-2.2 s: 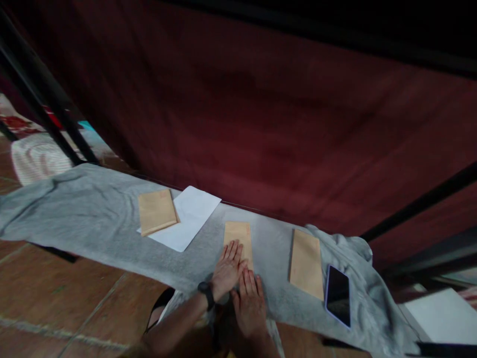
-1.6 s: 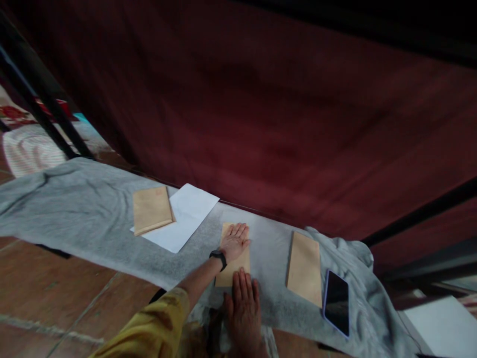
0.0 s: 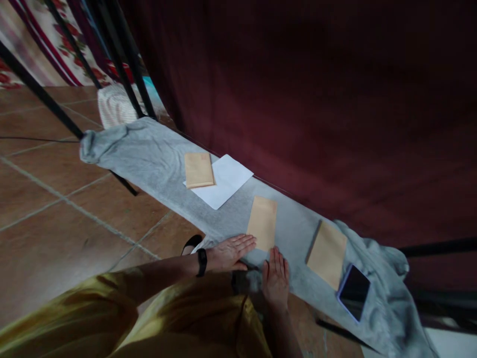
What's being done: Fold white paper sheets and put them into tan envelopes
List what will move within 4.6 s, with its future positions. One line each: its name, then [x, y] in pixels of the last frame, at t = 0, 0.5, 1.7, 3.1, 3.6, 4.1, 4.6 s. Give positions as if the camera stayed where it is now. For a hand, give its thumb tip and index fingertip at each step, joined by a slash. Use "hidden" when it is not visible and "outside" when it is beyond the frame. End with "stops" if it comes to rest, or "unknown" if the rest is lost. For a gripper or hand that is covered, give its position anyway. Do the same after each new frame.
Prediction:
left hand: [247, 270]/[257, 247] [257, 249]/[261, 242] [257, 244]/[255, 253] [279, 227]/[279, 215] [263, 251]/[270, 237] [250, 267]/[261, 246] [248, 264]/[260, 244]
right hand: [266, 267]/[271, 251] [276, 248]/[273, 246] [256, 257]/[257, 242] [256, 257]/[262, 242] [258, 259]/[260, 245] [258, 263]/[263, 247] [251, 261]/[258, 244]

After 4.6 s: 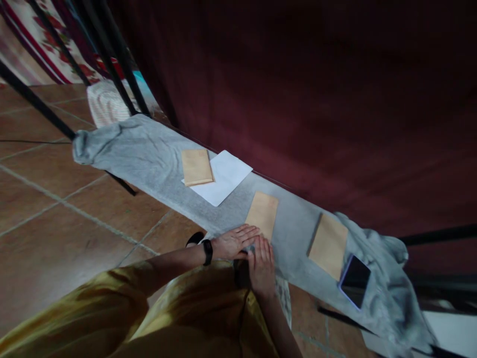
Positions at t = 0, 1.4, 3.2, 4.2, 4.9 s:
tan envelope: [261, 217] [263, 213] [264, 216] [273, 220] [270, 220]
left hand: [250, 259]/[262, 240] [252, 248]/[259, 233] [254, 226]/[250, 212] [255, 230]/[258, 216] [277, 217]/[280, 207]
right hand: [253, 256]/[260, 239] [257, 239]/[260, 228] [250, 245]/[261, 232] [270, 241]/[261, 244] [264, 246]/[270, 232]

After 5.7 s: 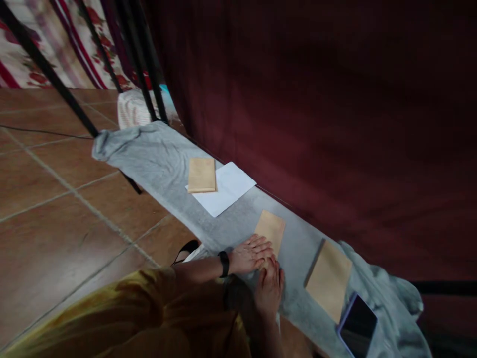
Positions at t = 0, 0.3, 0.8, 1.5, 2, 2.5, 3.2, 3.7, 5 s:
tan envelope: [268, 238] [266, 238] [264, 242] [268, 238] [268, 220] [261, 235] [263, 235] [266, 236] [342, 281]
left hand: [264, 262]/[273, 252] [256, 282]/[267, 262] [247, 286]/[261, 271] [254, 264]/[263, 258] [257, 240]/[253, 244] [254, 259]/[255, 267] [249, 270]/[250, 248] [250, 249]/[247, 233] [253, 272]/[252, 266]
right hand: [265, 272]/[266, 259] [262, 276]/[267, 259] [259, 282]/[270, 266] [278, 269]/[273, 265] [273, 266]/[271, 252] [254, 273]/[256, 258] [259, 276]/[265, 261] [256, 271]/[265, 259] [329, 292]/[313, 292]

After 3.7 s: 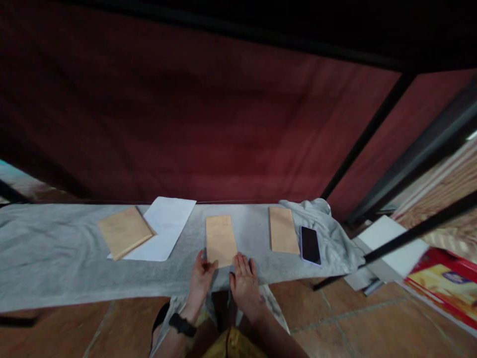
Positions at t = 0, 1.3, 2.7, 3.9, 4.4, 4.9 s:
tan envelope: [221, 240] [283, 229] stops
white paper sheet: [161, 229] [161, 229] [161, 229] [161, 224] [192, 242] [233, 250]
left hand: [215, 261]/[207, 251] [226, 276]/[226, 272] [224, 286]/[229, 285] [164, 250]/[166, 250] [214, 260]/[218, 256] [193, 253]/[194, 244]
right hand: [231, 274]/[234, 258] [283, 242]/[276, 250] [268, 263]/[267, 251] [250, 268]/[248, 253] [251, 264]/[249, 255] [247, 253]/[248, 251]

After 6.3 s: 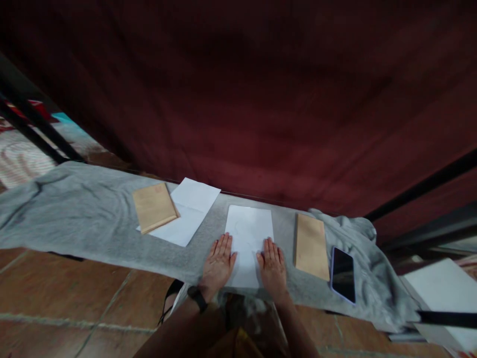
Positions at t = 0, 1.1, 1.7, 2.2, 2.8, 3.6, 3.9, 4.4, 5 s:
left hand: [233, 255]/[233, 238] [242, 219]/[241, 209] [228, 220]/[223, 210] [244, 272]/[248, 253] [226, 286]/[232, 263] [220, 272]/[216, 284] [220, 256]/[221, 258] [218, 253]/[218, 241] [218, 254]/[222, 241]
right hand: [260, 256]/[266, 241] [251, 217]/[251, 210] [267, 222]/[272, 214] [253, 263]/[256, 246] [267, 270]/[274, 254] [276, 268]/[278, 250] [273, 262]/[269, 256] [270, 255]/[269, 254] [270, 256]/[272, 244]

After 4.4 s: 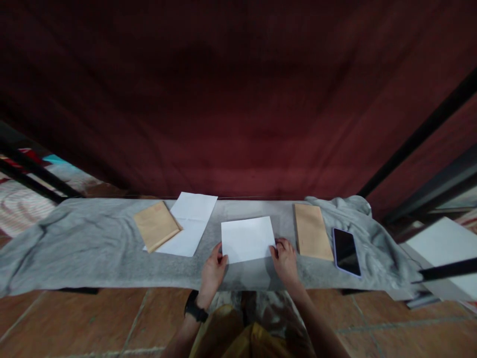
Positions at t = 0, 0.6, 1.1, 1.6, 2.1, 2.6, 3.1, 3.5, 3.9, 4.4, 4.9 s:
left hand: [224, 256]/[222, 245] [225, 257]/[226, 244] [242, 255]/[244, 238] [232, 249]/[227, 236] [246, 243]/[246, 229] [242, 238]/[239, 227] [236, 239]/[230, 227] [236, 239]/[230, 227] [234, 242]/[225, 232] [255, 255]/[250, 240] [239, 257]/[234, 243]
right hand: [274, 247]/[273, 247] [273, 248]/[273, 237] [246, 248]/[245, 236] [260, 244]/[263, 231] [246, 235]/[245, 226] [249, 235]/[251, 224] [262, 235]/[267, 223] [251, 250]/[251, 236] [262, 252]/[264, 238] [263, 253]/[264, 238] [256, 251]/[257, 238]

